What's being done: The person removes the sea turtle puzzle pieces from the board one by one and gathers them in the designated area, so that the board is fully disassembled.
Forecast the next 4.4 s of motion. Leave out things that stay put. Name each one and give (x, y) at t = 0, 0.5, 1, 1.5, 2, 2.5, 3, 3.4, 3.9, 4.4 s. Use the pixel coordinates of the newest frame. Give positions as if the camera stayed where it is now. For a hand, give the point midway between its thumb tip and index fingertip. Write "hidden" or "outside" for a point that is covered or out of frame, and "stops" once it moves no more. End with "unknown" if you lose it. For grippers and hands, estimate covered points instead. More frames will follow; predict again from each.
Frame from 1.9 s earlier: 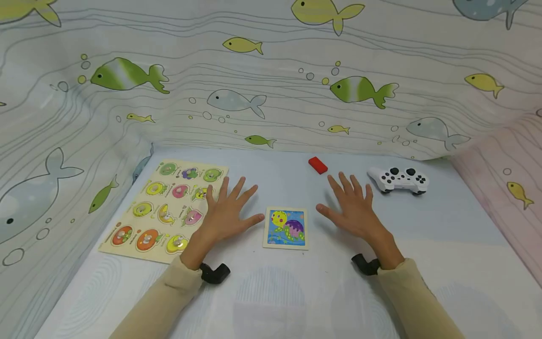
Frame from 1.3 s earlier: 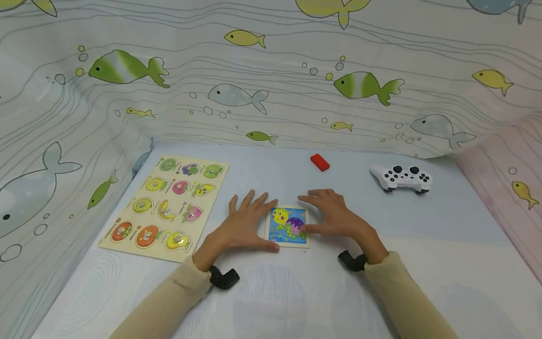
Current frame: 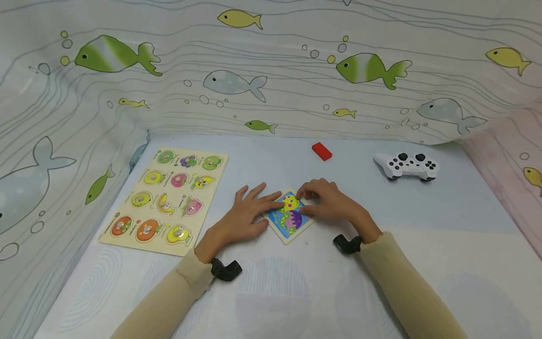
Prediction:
yellow and blue corner jigsaw piece: (290, 200) (290, 200) (290, 201) (290, 201) (290, 201) (289, 199) (289, 197) (292, 184) (290, 175) (290, 173)
left hand: (270, 212) (276, 219) stops
right hand: (295, 206) (289, 201) (289, 202) (288, 201) (289, 201) (285, 196) (285, 197) (291, 181) (286, 172) (285, 175)

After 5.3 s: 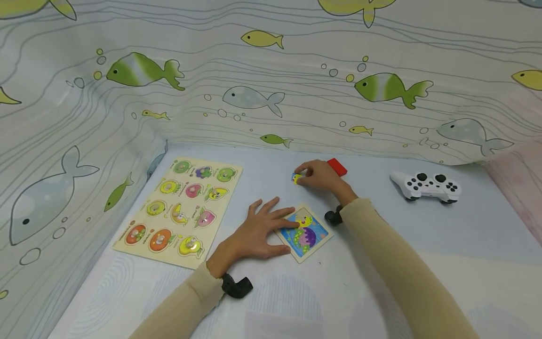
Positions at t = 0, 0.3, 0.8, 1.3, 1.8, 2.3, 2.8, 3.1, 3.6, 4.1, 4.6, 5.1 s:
right hand: (292, 177) (289, 176) (308, 183) (324, 204) (313, 218) (309, 218) stops

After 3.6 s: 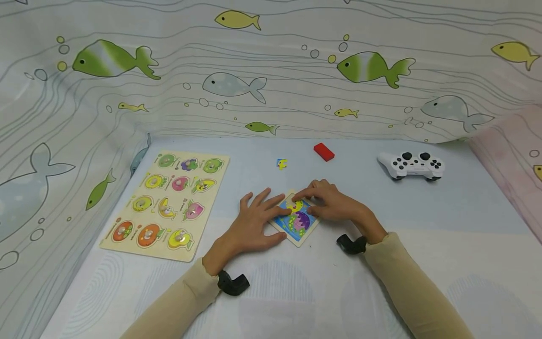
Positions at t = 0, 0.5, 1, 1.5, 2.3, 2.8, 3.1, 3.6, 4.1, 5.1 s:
blue and yellow edge jigsaw piece: (302, 206) (302, 206) (302, 206) (301, 204) (300, 202) (302, 196) (307, 187) (307, 178) (303, 172) (302, 171)
right hand: (297, 206) (297, 207) (298, 206) (295, 205) (297, 205) (300, 196) (305, 187) (305, 177) (301, 170) (297, 174)

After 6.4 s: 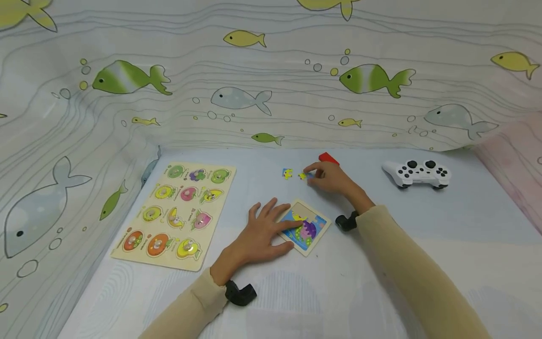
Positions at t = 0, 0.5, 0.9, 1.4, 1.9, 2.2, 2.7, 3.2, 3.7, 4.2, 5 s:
blue and purple corner jigsaw piece: (319, 222) (317, 219) (316, 216) stops
right hand: (302, 178) (306, 210) (308, 218) (308, 214) (309, 219) (311, 219) stops

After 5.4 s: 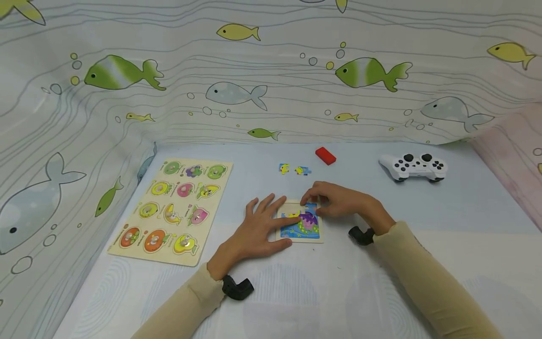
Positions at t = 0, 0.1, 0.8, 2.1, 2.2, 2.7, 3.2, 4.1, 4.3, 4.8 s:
blue and purple corner jigsaw piece: (311, 208) (311, 208) (311, 206) (323, 184) (325, 182) (324, 175) stops
right hand: (304, 210) (305, 210) (304, 208) (320, 185) (322, 182) (321, 174) (320, 172) (317, 178) stops

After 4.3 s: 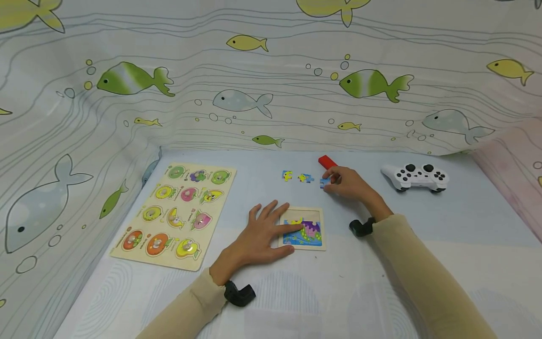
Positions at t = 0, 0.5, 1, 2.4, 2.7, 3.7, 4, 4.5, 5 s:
right hand: (320, 185) (320, 185) (320, 184) (305, 220) (300, 223) (296, 230) stops

